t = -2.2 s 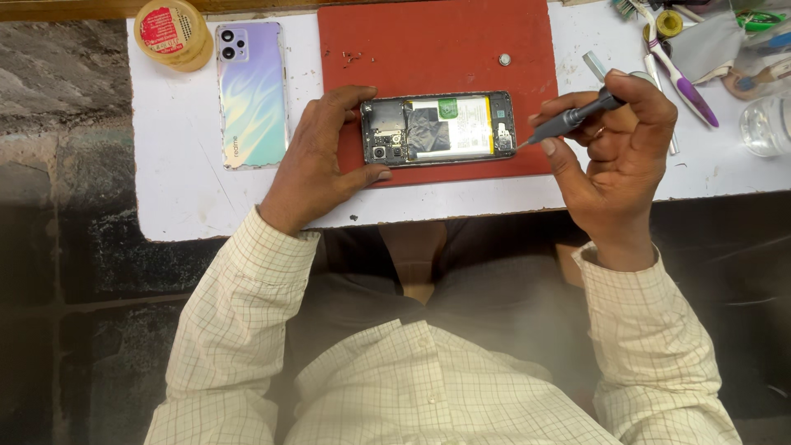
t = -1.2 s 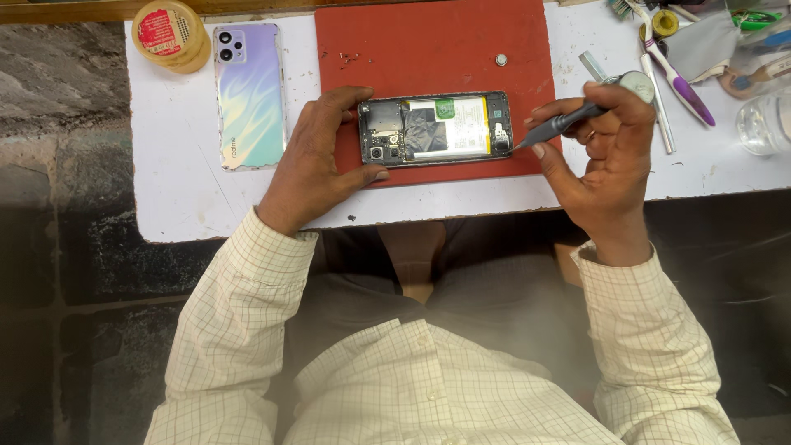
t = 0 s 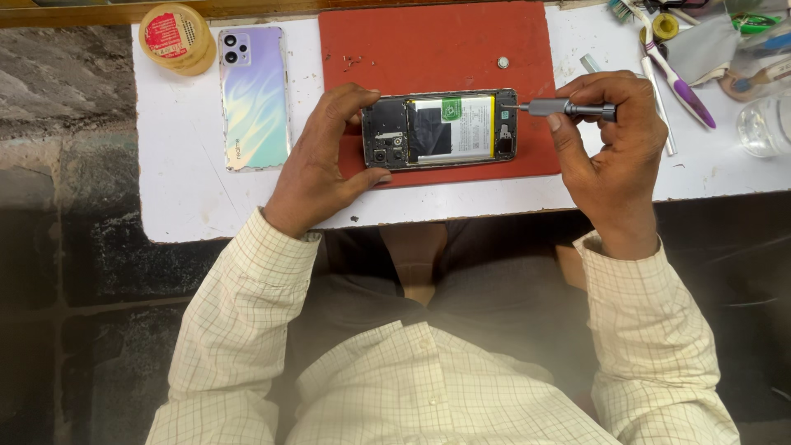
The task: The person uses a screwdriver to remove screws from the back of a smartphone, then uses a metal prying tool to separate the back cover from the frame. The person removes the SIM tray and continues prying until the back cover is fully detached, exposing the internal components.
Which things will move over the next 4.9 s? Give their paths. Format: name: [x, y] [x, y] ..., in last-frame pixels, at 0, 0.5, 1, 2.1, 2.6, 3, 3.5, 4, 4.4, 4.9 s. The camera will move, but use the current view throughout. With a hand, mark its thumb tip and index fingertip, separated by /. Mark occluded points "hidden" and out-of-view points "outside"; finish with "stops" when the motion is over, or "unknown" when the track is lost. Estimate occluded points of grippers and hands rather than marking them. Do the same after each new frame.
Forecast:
opened smartphone with exposed battery: [440, 129] [440, 130] [439, 128] [455, 101] [446, 113] [456, 87] [446, 71] [441, 108] [447, 61] [434, 131]
gray precision screwdriver: [564, 109] [558, 105] [539, 75] [670, 94] [689, 93] [684, 94] [688, 93] [678, 94] [679, 93] [636, 111]
left hand: [390, 179]/[375, 96] [390, 180]/[376, 96] [388, 181]/[374, 104] [446, 99]/[430, 87] [431, 145]/[425, 123] [441, 97]/[433, 75] [436, 89]/[435, 88] [439, 149]/[433, 94] [440, 61]/[423, 47] [433, 61]/[422, 93]
right hand: [554, 112]/[583, 104] [550, 108]/[574, 97] [517, 93]/[558, 52] [663, 90]/[690, 91] [677, 90]/[704, 91] [673, 90]/[700, 93] [677, 93]/[706, 92] [670, 96]/[698, 93] [670, 93]/[702, 94] [618, 112]/[668, 91]

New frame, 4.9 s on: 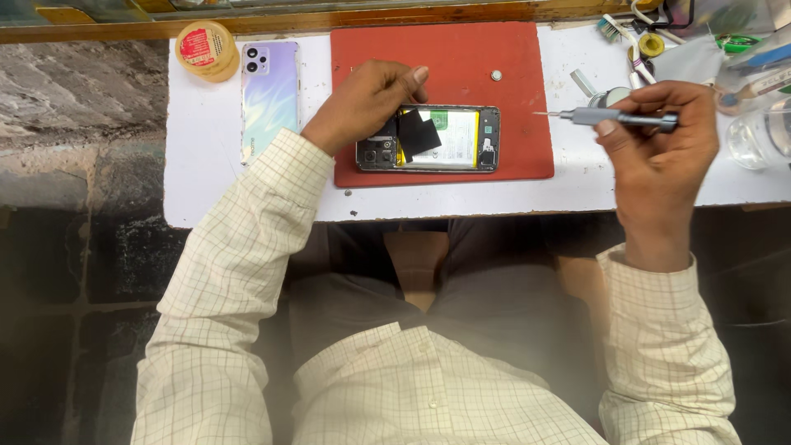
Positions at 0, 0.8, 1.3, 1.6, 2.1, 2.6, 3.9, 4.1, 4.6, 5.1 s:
gray precision screwdriver: [608, 117] [552, 113] [521, 93] [504, 91] [571, 96] stops
small round silver magnet: [496, 75] [496, 75] [496, 75] [496, 75] [496, 75] [494, 80] hidden hidden [484, 165] [491, 164]
left hand: [427, 74]/[419, 104] [418, 178]/[413, 135] [417, 184]/[410, 134] stops
right hand: [597, 120]/[642, 101] [546, 123]/[591, 87] [520, 104]/[543, 71] [511, 109]/[515, 75] [580, 112]/[577, 104] [496, 83]/[496, 74] [486, 161]/[482, 151] [483, 173]/[481, 162] [491, 174]/[487, 156] [499, 164]/[495, 154]

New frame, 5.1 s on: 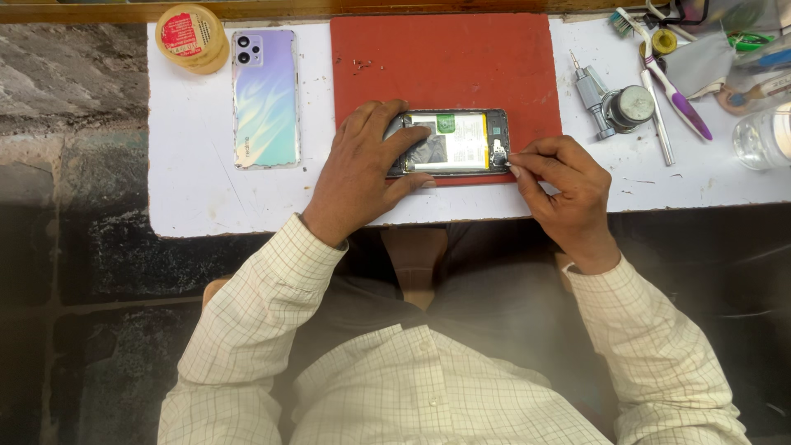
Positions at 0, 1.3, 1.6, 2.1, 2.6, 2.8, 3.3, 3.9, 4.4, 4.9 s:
small round silver magnet: [508, 163] [516, 164] [514, 166] [530, 150] [447, 136] [412, 131] [500, 39] stops
left hand: [430, 184]/[423, 132] [430, 183]/[424, 131] [430, 183]/[425, 133] [431, 181]/[424, 130] [413, 151]/[412, 123] [402, 145]/[401, 135] [358, 47]/[352, 52] [365, 120]/[355, 87] [395, 196]/[370, 112] [403, 140]/[381, 73]
right hand: [516, 163]/[513, 154] [522, 161]/[523, 151] [521, 165]/[525, 158] [530, 147]/[536, 142] [421, 131]/[415, 127] [421, 134]/[427, 131] [504, 34]/[502, 30] [534, 16]/[532, 9] [475, 170]/[476, 117] [465, 172]/[467, 116]

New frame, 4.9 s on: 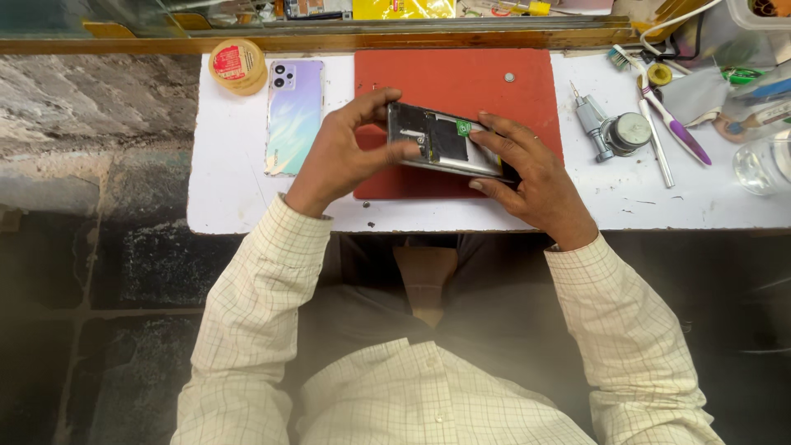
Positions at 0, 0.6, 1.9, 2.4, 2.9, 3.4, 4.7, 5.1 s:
opened smartphone with exposed battery: [451, 141] [486, 107] [455, 95] [455, 93] [456, 96] [507, 87] [498, 87] [498, 86]
SIM ejector pin on a dark strap: hidden hidden hidden hidden hidden [597, 117] [598, 6] [595, 6]
left hand: [415, 153]/[399, 94] [409, 100]/[418, 66] [435, 55]/[457, 29] [437, 55]/[460, 29] [443, 57]/[456, 29] [503, 50]/[506, 28] [499, 51]/[500, 23] [498, 54]/[499, 25]
right hand: [471, 186]/[474, 134] [510, 136]/[514, 116] unknown

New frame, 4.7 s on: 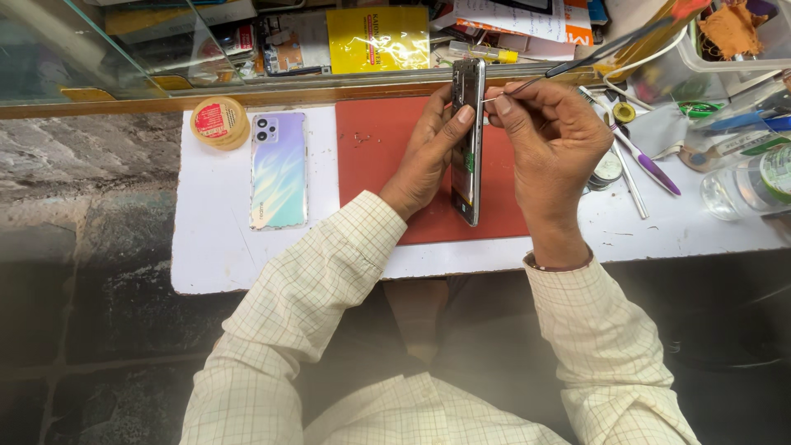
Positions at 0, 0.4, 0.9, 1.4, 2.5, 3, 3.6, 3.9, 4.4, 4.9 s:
opened smartphone with exposed battery: [467, 142] [467, 142] [466, 143] [459, 136] [467, 125] [454, 129] [445, 132] stops
SIM ejector pin on a dark strap: [550, 74] [548, 74] [528, 80] [555, 95] hidden hidden hidden hidden hidden hidden
left hand: [466, 109]/[466, 80] [465, 111]/[466, 81] [468, 117]/[456, 82] [457, 108]/[451, 86] [429, 93]/[438, 89] [418, 101]/[423, 102] [413, 104]/[414, 112] [408, 102]/[410, 104] [405, 99]/[410, 103] [412, 104]/[408, 107]
right hand: [502, 97]/[512, 89] [501, 97]/[508, 91] [494, 106]/[496, 106] [511, 118]/[520, 120] [433, 180]/[508, 108] [423, 183]/[498, 111] [426, 187]/[483, 116] stops

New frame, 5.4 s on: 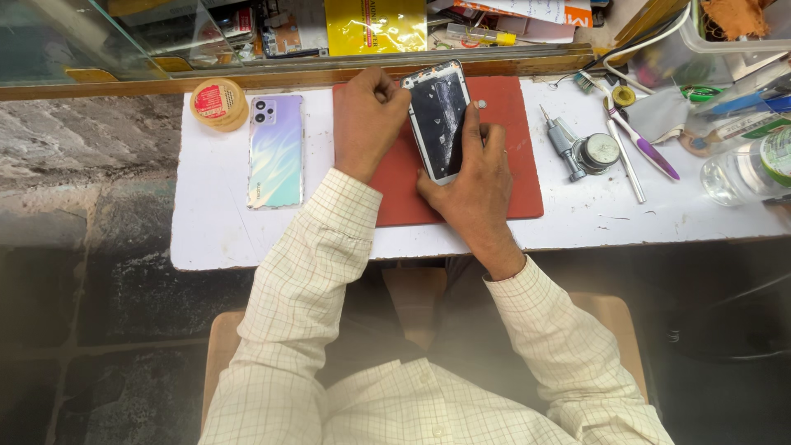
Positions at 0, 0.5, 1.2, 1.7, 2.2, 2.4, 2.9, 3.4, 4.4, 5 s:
opened smartphone with exposed battery: [440, 121] [443, 120] [442, 122] [442, 122] [444, 123] [439, 123] [441, 121] [435, 127] [427, 153] [431, 157]
black SIM tray: hidden hidden [401, 109] [399, 108] [284, 131] [233, 163] [236, 166] stops
left hand: [399, 92]/[392, 100] [399, 85]/[398, 96] [390, 92]/[392, 95] [383, 90]/[385, 93] [265, 127]/[268, 133] [219, 160]/[214, 159] [231, 156]/[219, 167] [425, 136]/[408, 107] [358, 159]/[368, 122] [360, 158]/[368, 127]
right hand: [424, 176]/[475, 108] [424, 173]/[479, 104] [425, 173]/[478, 106] [425, 173]/[480, 106] [424, 173]/[482, 104] [421, 175]/[475, 106] [420, 175]/[479, 105] [423, 174]/[493, 119] [410, 197]/[445, 126] [456, 194]/[481, 123]

